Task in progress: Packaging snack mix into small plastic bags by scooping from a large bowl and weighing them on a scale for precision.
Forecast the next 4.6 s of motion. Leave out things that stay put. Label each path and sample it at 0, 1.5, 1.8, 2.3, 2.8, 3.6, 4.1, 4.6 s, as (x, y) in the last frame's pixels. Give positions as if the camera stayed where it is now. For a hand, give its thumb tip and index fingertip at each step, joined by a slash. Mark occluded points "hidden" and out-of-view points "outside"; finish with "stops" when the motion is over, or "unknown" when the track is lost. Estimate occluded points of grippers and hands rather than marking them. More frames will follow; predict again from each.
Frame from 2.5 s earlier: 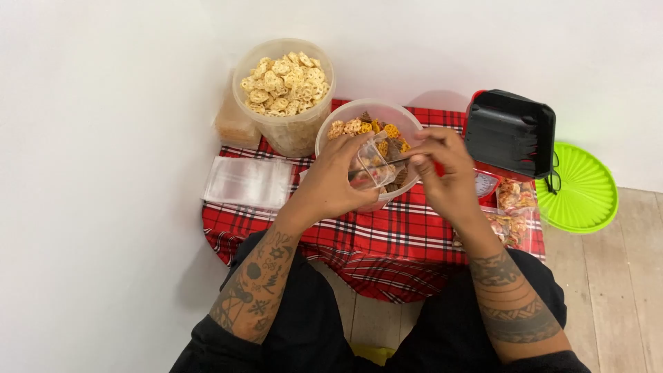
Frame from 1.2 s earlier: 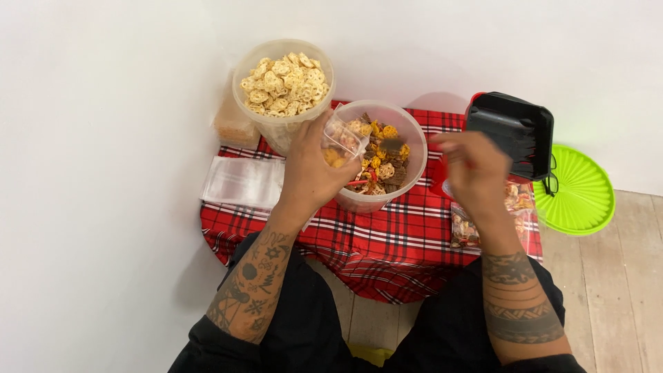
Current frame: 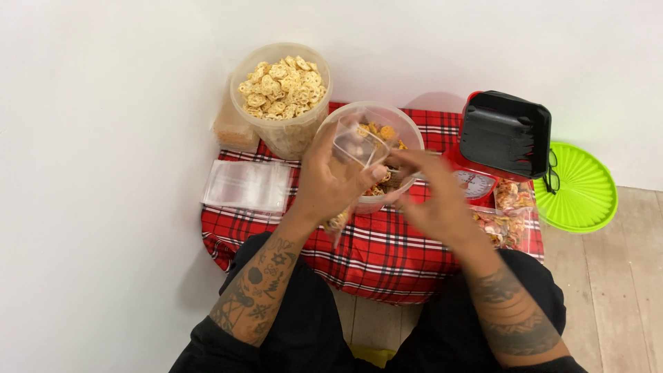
clear plastic zip bag with snack mix: (349, 171) (375, 171) (439, 145) (415, 100) (565, 63) (530, 112) (521, 119) (522, 118)
left hand: (386, 169)/(360, 107) (366, 145)/(366, 156) (406, 187)/(399, 150) (393, 153)/(369, 120) (511, 121)/(498, 76) (550, 149)/(500, 127) (552, 132)/(503, 122) (548, 128)/(502, 125)
right hand: (384, 195)/(393, 153) (392, 173)/(372, 179) (448, 156)/(428, 133) (404, 164)/(417, 140) (547, 114)/(568, 95) (525, 143)/(561, 127) (533, 136)/(577, 127) (529, 134)/(568, 128)

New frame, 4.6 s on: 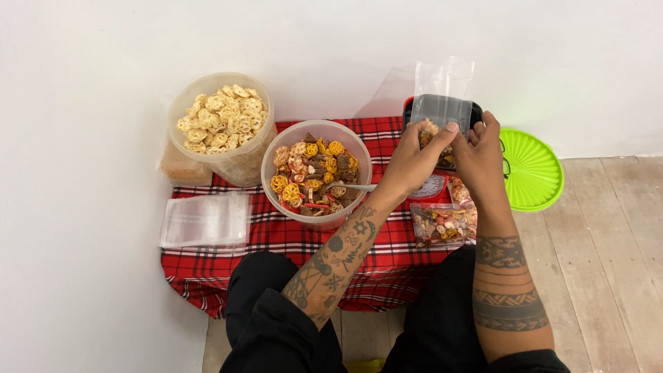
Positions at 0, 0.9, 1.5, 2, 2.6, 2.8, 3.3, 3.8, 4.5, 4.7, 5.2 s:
clear plastic zip bag with snack mix: (441, 114) (417, 91) (238, 107) (224, 178) (239, 175) (219, 168) (229, 168) (238, 170) (261, 170) (270, 171) (275, 172)
metal spoon: (354, 186) (354, 186) (354, 186) (342, 178) (330, 177) (324, 201) (329, 195) (327, 191) (350, 156) (353, 154) (325, 186)
left hand: (454, 122)/(426, 122) (463, 134)/(388, 80) (285, 122)/(202, 70) (229, 160)/(202, 127) (253, 163)/(218, 116) (224, 150)/(191, 113) (242, 154)/(207, 115) (255, 159)/(219, 118) (276, 182)/(248, 132) (283, 195)/(259, 142) (294, 195)/(266, 146)
right hand: (452, 127)/(487, 116) (462, 131)/(444, 128) (359, 193)/(363, 167) (356, 176)/(353, 163) (344, 173)/(339, 171) (333, 198)/(328, 194) (335, 191)/(336, 187) (329, 194)/(332, 192) (375, 137)/(370, 140) (380, 137)/(371, 139) (334, 183)/(331, 178)

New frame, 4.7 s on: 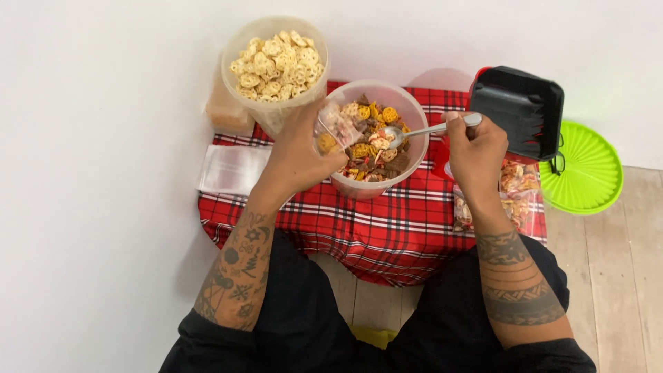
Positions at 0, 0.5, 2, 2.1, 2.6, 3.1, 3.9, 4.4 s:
clear plastic zip bag with snack mix: (331, 135) (335, 137) (331, 144) (334, 149) (351, 152) (357, 157) (355, 163) (349, 163)
metal spoon: (427, 130) (388, 159) (440, 121) (444, 122) (386, 144) (392, 146) (380, 158) (380, 155)
left hand: (341, 162)/(325, 103) (351, 164)/(330, 109) (358, 168)/(337, 115) (359, 176)/(341, 122) (377, 178)/(357, 120) (376, 186)/(364, 122) (371, 192)/(373, 134) (370, 191)/(369, 130)
right hand: (455, 116)/(443, 117) (391, 159)/(389, 153) (468, 107)/(457, 112) (479, 108)/(462, 111) (410, 136)/(403, 134) (411, 142)/(404, 152) (388, 162)/(382, 159) (397, 151)/(388, 149)

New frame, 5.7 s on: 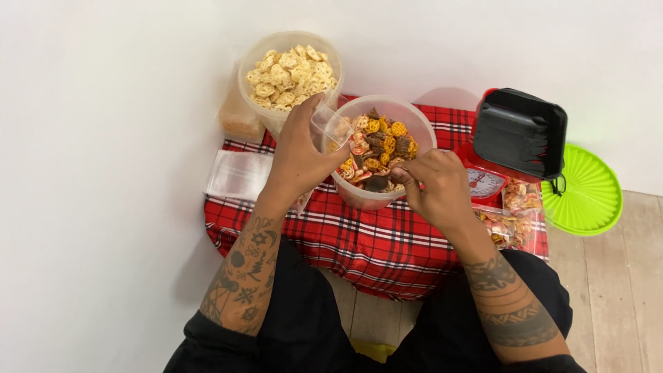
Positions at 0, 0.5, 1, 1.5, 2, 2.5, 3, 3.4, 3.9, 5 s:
metal spoon: (400, 178) (401, 175) (405, 170) (422, 147) (432, 152) (425, 150) (397, 144) (402, 144) (416, 127) (420, 150)
left hand: (350, 149)/(322, 97) (360, 135)/(322, 80) (348, 138)/(313, 72) (353, 138)/(319, 79) (355, 134)/(319, 82) (358, 145)/(323, 86) (363, 148)/(332, 91) (361, 151)/(333, 89) (361, 149)/(330, 90) (358, 142)/(330, 91)
right hand: (397, 169)/(397, 171) (404, 165)/(403, 167) (424, 151)/(418, 157) (469, 129)/(452, 130) (442, 141)/(438, 145) (436, 139)/(439, 142) (402, 133)/(422, 147) (404, 147)/(416, 161) (438, 116)/(424, 118) (445, 139)/(434, 142)

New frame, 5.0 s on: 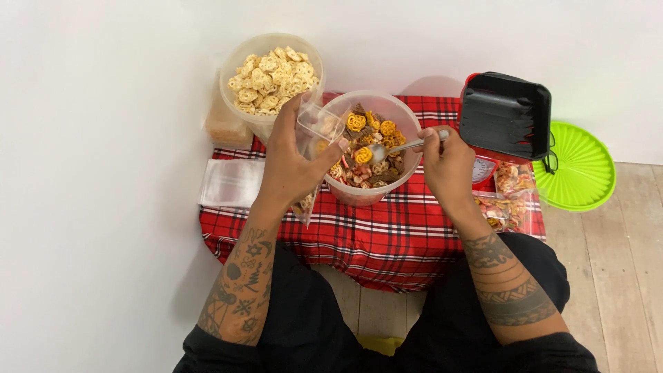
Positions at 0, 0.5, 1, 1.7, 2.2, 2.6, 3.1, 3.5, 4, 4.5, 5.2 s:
clear plastic zip bag with snack mix: (315, 143) (327, 151) (345, 153) (345, 147) (351, 147) (350, 146) (350, 145) (353, 148) (351, 145) (345, 141) (329, 131)
metal spoon: (406, 145) (429, 130) (396, 140) (380, 140) (370, 150) (369, 148) (382, 141) (389, 140) (391, 137) (406, 118) (399, 141)
left hand: (341, 144)/(308, 94) (357, 171)/(326, 117) (365, 180)/(347, 116) (363, 174)/(352, 102) (360, 171)/(353, 105) (361, 169)/(353, 104) (363, 173)/(354, 104) (361, 174)/(356, 104) (360, 169)/(352, 102) (357, 166)/(343, 99) (348, 147)/(321, 88)
right hand: (430, 133)/(419, 136) (463, 117)/(451, 123) (412, 129)/(404, 137) (411, 130)/(398, 134) (380, 140)/(371, 146) (379, 139)/(369, 141) (411, 130)/(394, 133) (412, 131)/(395, 134) (417, 129)/(399, 132) (470, 106)/(444, 108) (407, 131)/(405, 129)

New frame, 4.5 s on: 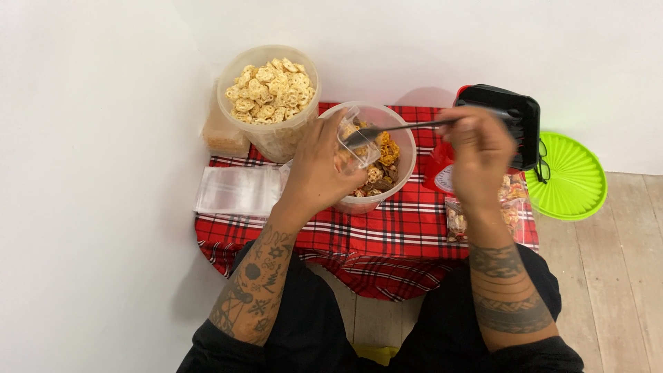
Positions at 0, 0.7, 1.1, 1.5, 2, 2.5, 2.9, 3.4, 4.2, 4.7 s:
clear plastic zip bag with snack mix: (347, 148) (332, 139) (330, 141) (342, 158) (345, 152) (336, 150) (336, 150) (341, 152) (347, 158) (348, 157)
metal spoon: (406, 126) (399, 149) (413, 139) (435, 126) (432, 116) (398, 151) (399, 151) (429, 130) (391, 145) (391, 145)
left hand: (358, 173)/(345, 108) (350, 154)/(323, 98) (350, 157)/(322, 102) (360, 182)/(340, 130) (364, 176)/(346, 117) (357, 167)/(332, 112) (350, 170)/(329, 114) (356, 175)/(336, 122) (364, 180)/(352, 124) (363, 184)/(361, 120)
right hand: (468, 115)/(443, 117) (407, 139)/(404, 137) (454, 119)/(442, 117) (496, 108)/(475, 108) (507, 109)/(483, 108) (419, 130)/(417, 133) (408, 140)/(405, 142) (476, 116)/(462, 113) (415, 133)/(401, 134) (412, 140)/(401, 141)

